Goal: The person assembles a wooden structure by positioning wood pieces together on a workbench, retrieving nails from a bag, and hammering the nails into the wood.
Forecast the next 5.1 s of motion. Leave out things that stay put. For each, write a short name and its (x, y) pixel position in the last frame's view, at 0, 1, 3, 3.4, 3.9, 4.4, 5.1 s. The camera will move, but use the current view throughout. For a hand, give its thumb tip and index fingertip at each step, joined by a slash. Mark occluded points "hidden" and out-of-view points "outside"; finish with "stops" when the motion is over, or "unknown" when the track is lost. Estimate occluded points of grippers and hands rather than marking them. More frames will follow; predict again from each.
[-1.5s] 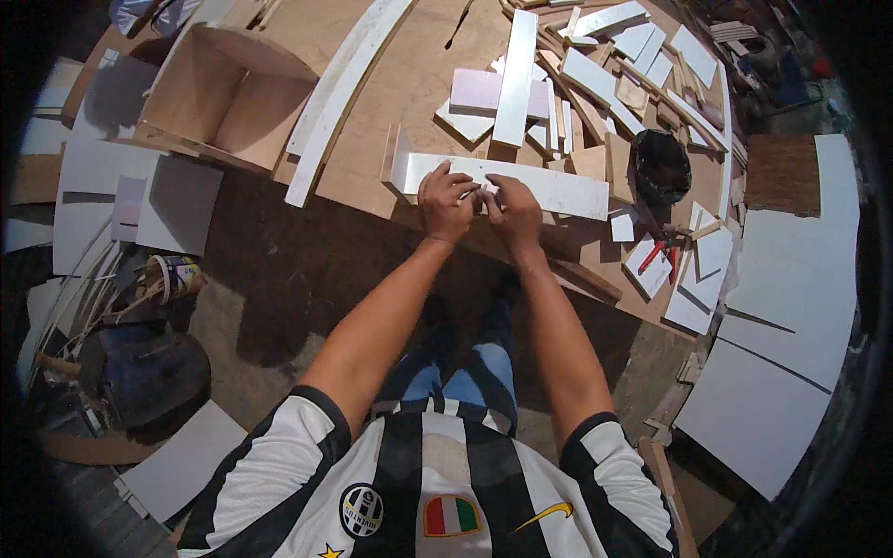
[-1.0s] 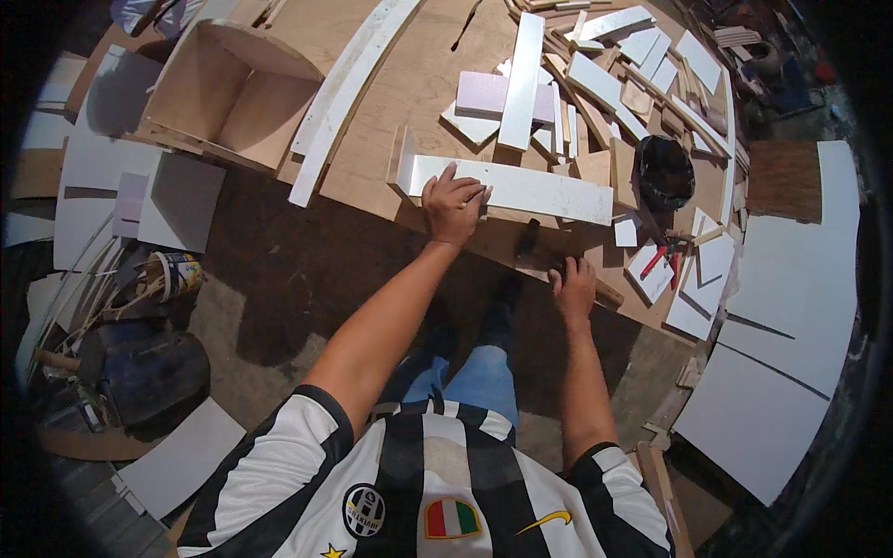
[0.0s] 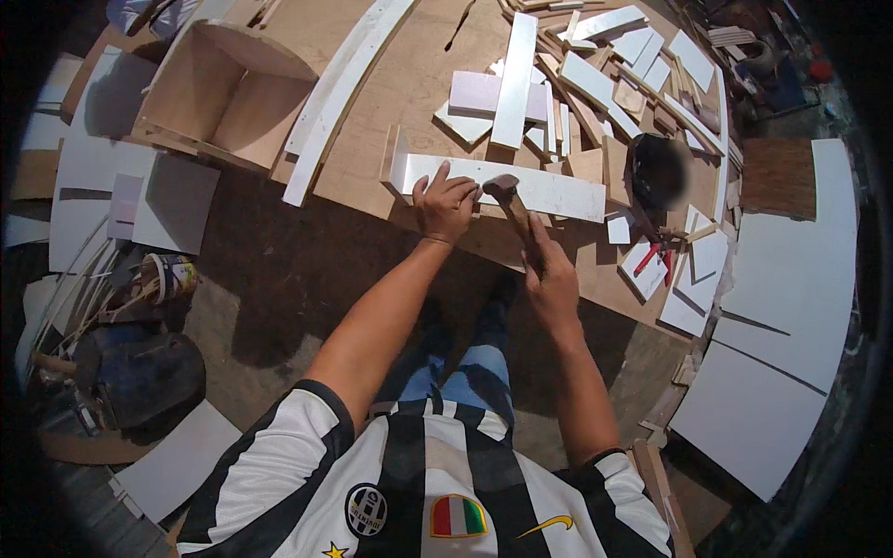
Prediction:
wooden-handled hammer: (523, 227) (510, 220) (502, 222) (512, 205) (523, 188) (513, 201) (507, 210)
left hand: (477, 191)/(474, 186) (475, 191)/(475, 185) (462, 159)/(454, 160) stops
right hand: (528, 260)/(535, 213) (519, 258)/(520, 203) (511, 266)/(513, 213) (515, 239)/(534, 192) (535, 219)/(537, 173) (526, 246)/(528, 190) (520, 250)/(521, 195)

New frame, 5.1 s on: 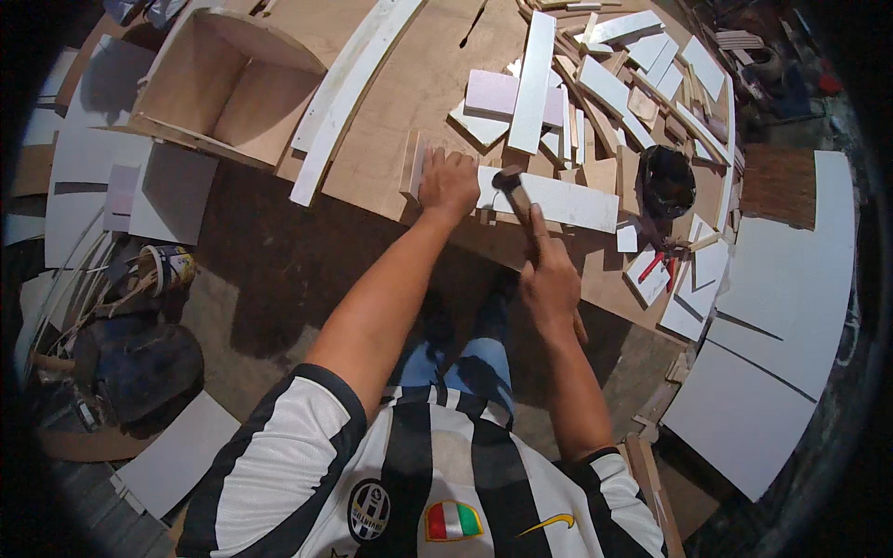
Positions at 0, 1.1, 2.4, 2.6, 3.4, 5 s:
wooden-handled hammer: (527, 223) (527, 231) (529, 228) (522, 230) (521, 232) (632, 308)
white plank assembly with wooden shelves: (508, 191) (509, 191) (508, 191) (507, 193) (509, 193) (479, 127)
left hand: (476, 164)/(467, 164) (474, 166)/(468, 166) (473, 166)/(466, 167) (474, 163)/(465, 164) (473, 166)/(466, 167) (475, 117)/(481, 127)
right hand: (534, 258)/(539, 207) (532, 265)/(537, 214) (525, 266)/(538, 215) (522, 268)/(531, 218) (521, 270)/(529, 219) (520, 158)/(517, 151)

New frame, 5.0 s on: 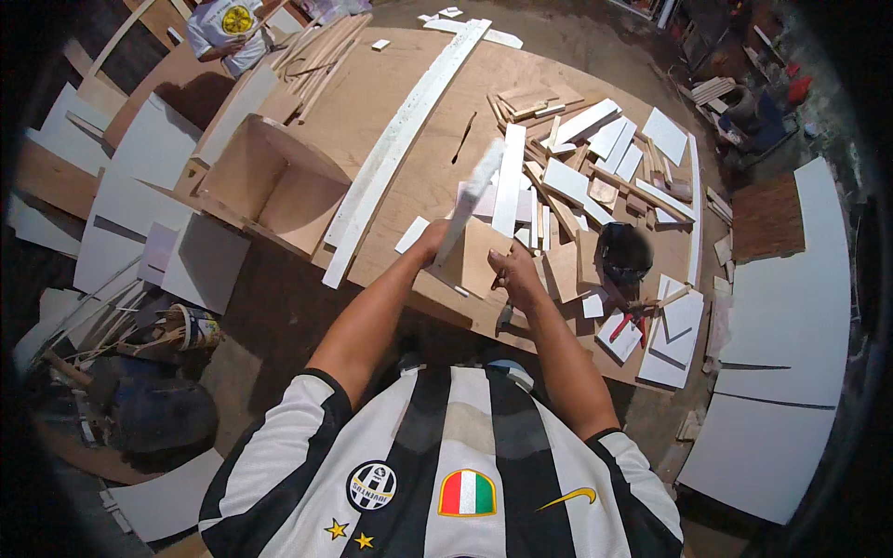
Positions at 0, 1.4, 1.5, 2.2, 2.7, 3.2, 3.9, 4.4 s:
white plank assembly with wooden shelves: (467, 230) (460, 257) (468, 255) (449, 227) (469, 250) (473, 250) (479, 239) (479, 239)
left hand: (465, 222)/(471, 230) (426, 172)/(448, 184) (439, 183)/(450, 192) (449, 225)/(450, 220) (467, 271)/(463, 269) (462, 273)/(454, 279) (522, 306)/(515, 316) (540, 282)/(536, 285)
right hand: (492, 251)/(492, 247) (491, 215)/(498, 209) (501, 209)/(505, 211) (493, 236)/(488, 245) (500, 254)/(498, 259) (498, 260)/(503, 261) (569, 288)/(589, 270) (553, 300)/(563, 281)

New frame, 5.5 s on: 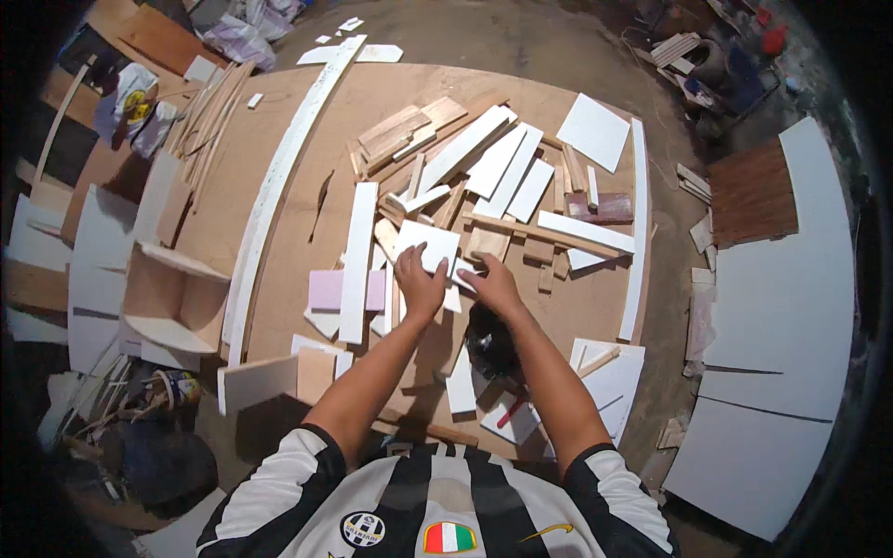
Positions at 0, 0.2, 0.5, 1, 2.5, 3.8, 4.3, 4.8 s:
tan rectangular wood piece: (435, 349) (435, 349) (435, 349) (435, 349) (435, 349) (453, 343) (454, 350) (468, 338)
narrow white plank: (463, 145) (463, 145) (467, 134) (446, 130) (434, 132) (428, 159) stops
pair of flat white boards: (505, 167) (505, 167) (502, 161) (538, 166) (558, 194) stops
small white board: hidden hidden hidden (478, 176) (479, 170) (503, 232) stops
left hand: (445, 263)/(421, 245) (458, 217)/(438, 196) (461, 181)/(451, 157) (438, 166)/(421, 151) (437, 178)/(421, 156) (446, 356)/(431, 328) (416, 365)/(384, 354) (412, 355)/(395, 351)
right hand: (458, 271)/(473, 255) (482, 227)/(505, 221) (487, 191)/(522, 195) (514, 198)/(539, 203) (481, 188)/(510, 162) (470, 348)/(475, 322) (465, 366)/(451, 315) (427, 366)/(435, 346)

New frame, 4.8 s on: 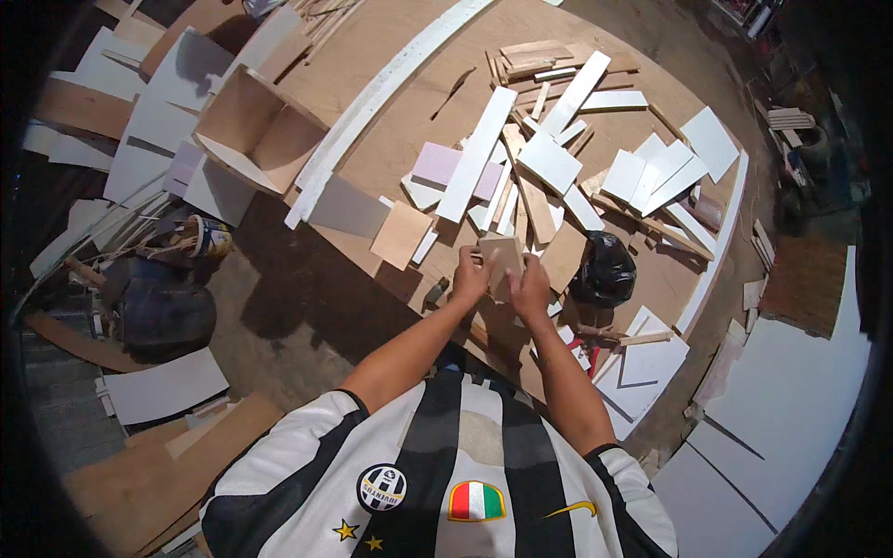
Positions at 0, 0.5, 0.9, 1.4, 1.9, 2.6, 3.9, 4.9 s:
white plank assembly with wooden shelves: (368, 220) (368, 220) (362, 217) (356, 216) (362, 205) (389, 204) (409, 231) (398, 231)
square plywood piece: (502, 265) (475, 260) (415, 227) (388, 211) (392, 193) (425, 212) (434, 234) (373, 235)
left hand: (496, 257)/(478, 249) (393, 278)/(395, 282) (365, 237)/(367, 177) (361, 229)/(395, 160) (370, 214)/(396, 146) (384, 227)/(409, 179) (361, 213)/(383, 222) (379, 239)/(388, 248)
right hand: (507, 273)/(521, 257) (490, 249)/(497, 248) (443, 228)/(456, 220) (425, 204)/(439, 196) (428, 186)/(441, 177) (458, 208)/(458, 204) (455, 240)/(483, 227) (391, 250)/(413, 229)

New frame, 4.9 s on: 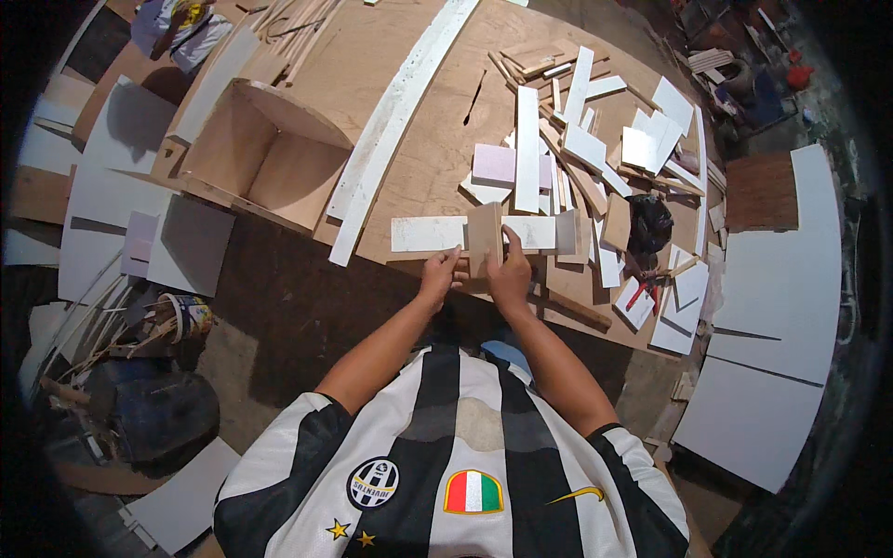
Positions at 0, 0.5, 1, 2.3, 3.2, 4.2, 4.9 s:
white plank assembly with wooden shelves: (481, 234) (479, 224) (442, 201) (509, 203) (506, 210) (466, 230) (470, 230)
square plywood piece: (484, 240) (484, 221) (502, 225) (503, 251) (534, 255) (487, 260) (493, 259)
left hand: (457, 249)/(462, 257) (435, 226)/(436, 228) (455, 217)/(456, 195) (468, 230)/(466, 203) (463, 225)/(469, 208) (420, 239)/(429, 203) (424, 241)/(431, 206)
right hand: (490, 253)/(506, 227) (484, 240)/(508, 203) (509, 238)/(527, 214) (514, 257)/(512, 254) (539, 258)/(531, 256) (478, 269)/(487, 271) (482, 263)/(491, 268)

